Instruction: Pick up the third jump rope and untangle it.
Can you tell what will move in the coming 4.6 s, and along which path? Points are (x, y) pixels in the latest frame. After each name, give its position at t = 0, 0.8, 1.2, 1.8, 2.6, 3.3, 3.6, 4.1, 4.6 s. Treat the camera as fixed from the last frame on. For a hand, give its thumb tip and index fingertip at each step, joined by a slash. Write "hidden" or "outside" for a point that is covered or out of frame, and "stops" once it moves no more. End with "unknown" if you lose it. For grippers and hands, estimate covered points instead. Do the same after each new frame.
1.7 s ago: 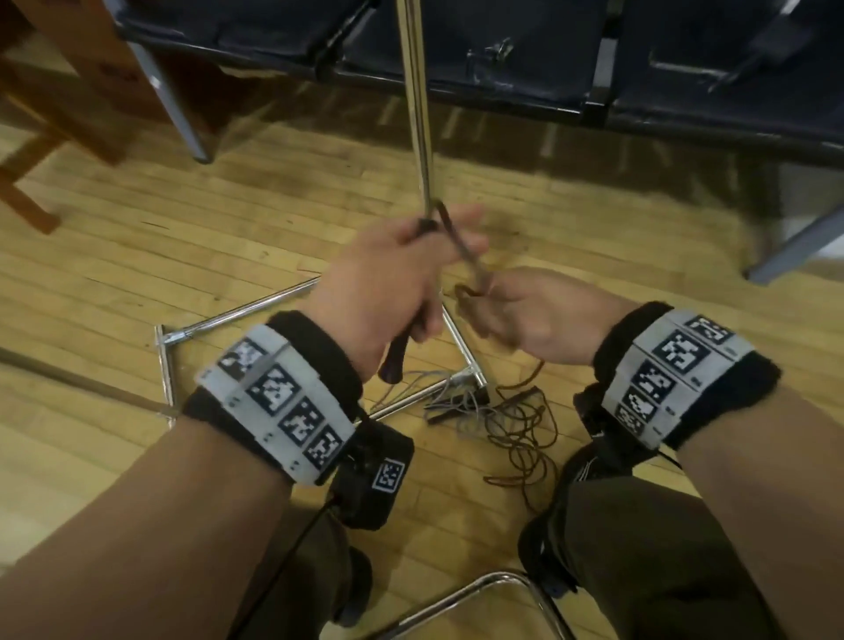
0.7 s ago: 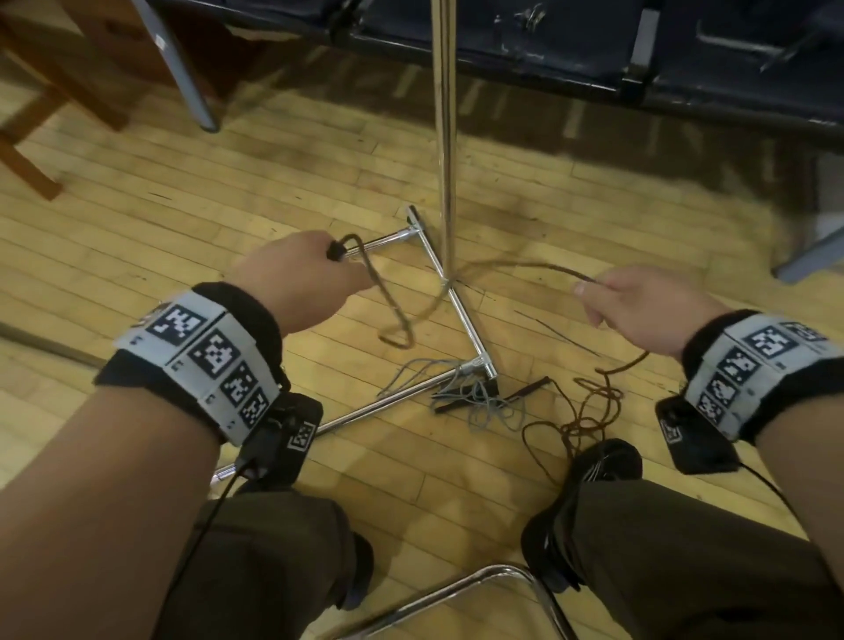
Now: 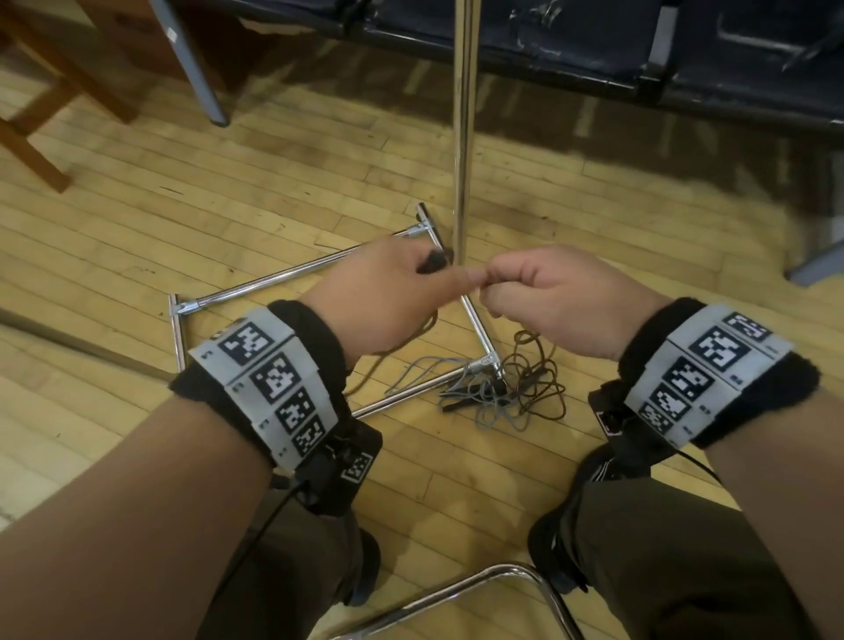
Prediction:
dark brown jump rope with black handles: (442, 284) (486, 323) (494, 235) (488, 278) (495, 256) (471, 278) (470, 273) (449, 231) (488, 299)
left hand: (482, 265)/(449, 299) (521, 282)/(500, 313) (407, 211)/(411, 231) (468, 242)/(447, 272) (483, 227)/(472, 257) (434, 224)/(441, 208) (493, 275)/(475, 309) (388, 176)/(389, 202) (485, 252)/(468, 283)
right hand: (479, 290)/(489, 313) (506, 297)/(502, 315) (562, 332)/(571, 351) (532, 314)/(523, 331) (524, 292)/(509, 310) (511, 294)/(523, 326) (485, 293)/(498, 325) (551, 310)/(565, 342) (499, 297)/(506, 323)

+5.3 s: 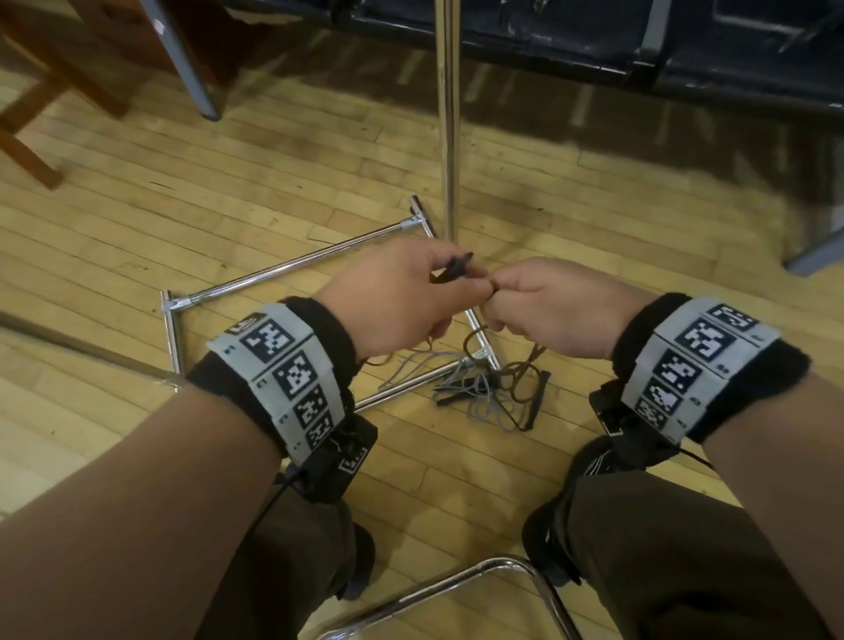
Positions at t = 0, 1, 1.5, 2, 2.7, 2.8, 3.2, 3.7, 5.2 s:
dark brown jump rope with black handles: (455, 271) (434, 293) (460, 302) (423, 310) (447, 313) (434, 309) (426, 308) (434, 326) (392, 287)
left hand: (486, 278)/(481, 291) (391, 197)/(384, 152) (478, 273)/(453, 303) (423, 232)/(424, 246) (467, 257)/(446, 280) (452, 237)/(433, 264) (415, 213)/(404, 241) (444, 245)/(435, 182) (336, 161)/(347, 185)
right hand: (481, 302)/(491, 327) (501, 293)/(505, 319) (483, 280)/(486, 308) (497, 291)/(505, 317) (481, 284)/(486, 312) (486, 283)/(489, 309) (490, 270)/(496, 298) (473, 301)/(485, 332) (501, 297)/(516, 327)

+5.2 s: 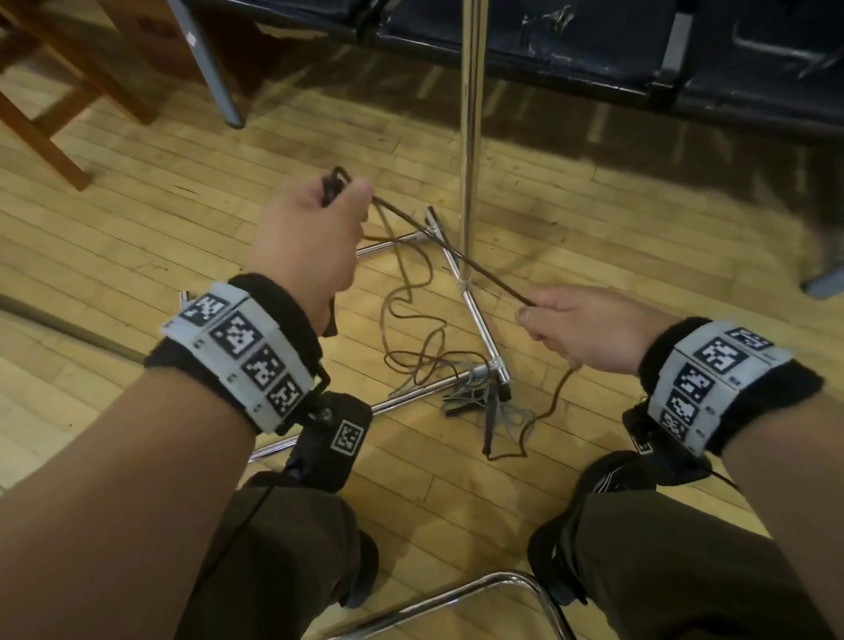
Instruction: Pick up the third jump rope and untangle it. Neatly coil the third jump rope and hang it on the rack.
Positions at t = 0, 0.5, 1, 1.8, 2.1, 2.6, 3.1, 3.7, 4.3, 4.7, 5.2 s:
dark brown jump rope with black handles: (411, 297) (422, 322) (457, 330) (445, 318) (449, 337) (421, 285) (420, 305) (410, 285) (461, 282) (454, 276) (442, 256)
left hand: (364, 176)/(373, 198) (429, 239)/(411, 206) (472, 264)/(456, 286) (456, 259)/(451, 278) (483, 293)/(478, 303) (365, 168)/(374, 190) (420, 218)/(392, 145) (388, 180)/(391, 200) (504, 320)/(476, 277) (478, 304)/(470, 273) (458, 262)/(462, 278)
right hand: (517, 311)/(532, 340) (501, 316)/(525, 346) (486, 301)/(500, 327) (488, 312)/(503, 340) (481, 315)/(500, 346) (514, 300)/(528, 332) (491, 314)/(517, 346) (514, 297)/(526, 328) (484, 257)/(471, 283) (475, 253)/(467, 264) (464, 258)/(454, 305)

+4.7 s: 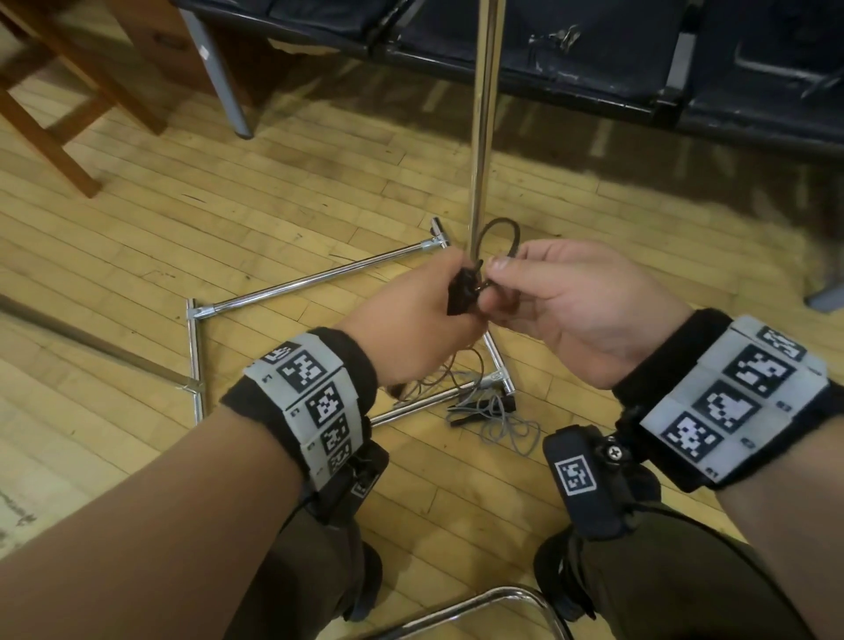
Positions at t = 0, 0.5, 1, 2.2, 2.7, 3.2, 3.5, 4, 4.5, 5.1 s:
dark brown jump rope with black handles: (467, 290) (456, 271) (464, 273) (493, 339) (477, 296) (497, 355) (542, 359) (440, 307) (520, 357) (461, 308)
left hand: (490, 318)/(482, 287) (471, 277)/(475, 292) (452, 194)/(465, 187) (479, 363)/(461, 359) (490, 321)/(464, 327) (482, 370)/(471, 360) (550, 395)/(535, 381) (432, 327)/(424, 327) (509, 385)/(511, 375) (453, 331)/(440, 334)
right hand: (488, 269)/(480, 279) (478, 273)/(466, 319) (460, 276)/(440, 319) (523, 313)/(506, 318) (515, 315)/(511, 323) (512, 293)/(498, 301) (519, 300)/(522, 324) (459, 353)/(479, 377) (514, 316)/(512, 332) (465, 354)/(485, 374)

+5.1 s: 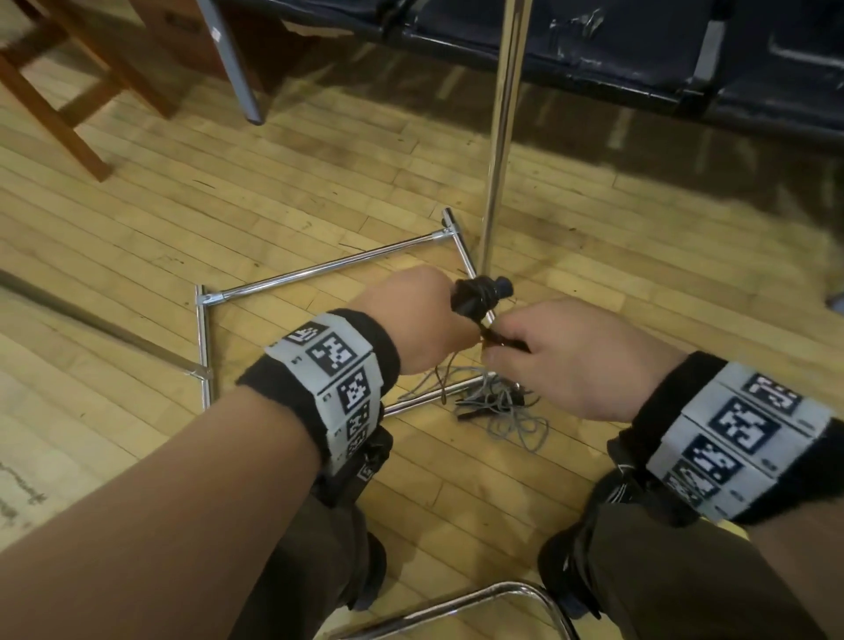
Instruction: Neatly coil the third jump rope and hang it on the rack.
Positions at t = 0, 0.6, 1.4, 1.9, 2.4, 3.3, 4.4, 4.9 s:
dark brown jump rope with black handles: (479, 300) (554, 372) (463, 250) (555, 360) (464, 272) (481, 260) (554, 368) (487, 272)
left hand: (470, 323)/(456, 326) (536, 398)/(518, 402) (459, 280)/(456, 289) (538, 393)/(521, 396) (456, 301)/(446, 306) (476, 305)/(465, 305) (536, 408)/(519, 404) (483, 316)/(465, 329)
right hand: (482, 347)/(503, 368) (514, 285)/(528, 331) (484, 333)/(489, 348) (533, 311)/(535, 320) (482, 349)/(489, 361) (512, 311)/(516, 340) (535, 314)/(535, 337) (496, 303)/(507, 361)

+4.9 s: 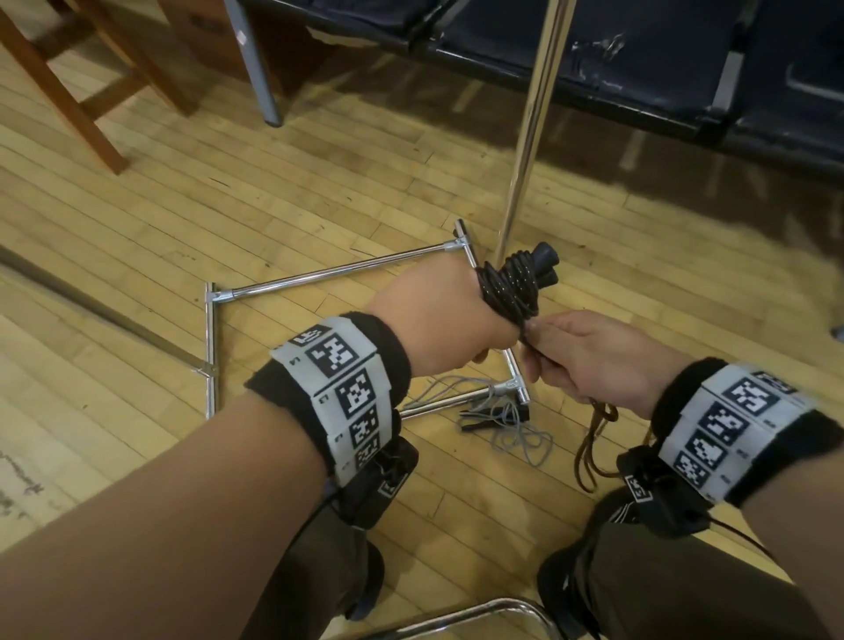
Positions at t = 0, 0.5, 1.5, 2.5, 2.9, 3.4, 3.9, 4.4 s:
dark brown jump rope with black handles: (512, 288) (488, 307) (544, 407) (484, 350) (548, 408) (521, 301) (473, 342) (589, 341)
left hand: (507, 331)/(489, 343) (463, 342)/(454, 346) (525, 450)/(503, 449) (460, 363)/(448, 374) (517, 424)/(503, 423) (508, 339)/(498, 348) (439, 352)/(434, 356) (543, 376)/(531, 376)
right hand: (518, 319)/(526, 377) (484, 364)/(509, 389) (557, 359)/(560, 376) (479, 392)/(488, 398) (549, 363)/(545, 366) (522, 328)/(524, 361) (484, 373)/(501, 392) (574, 321)/(570, 341)

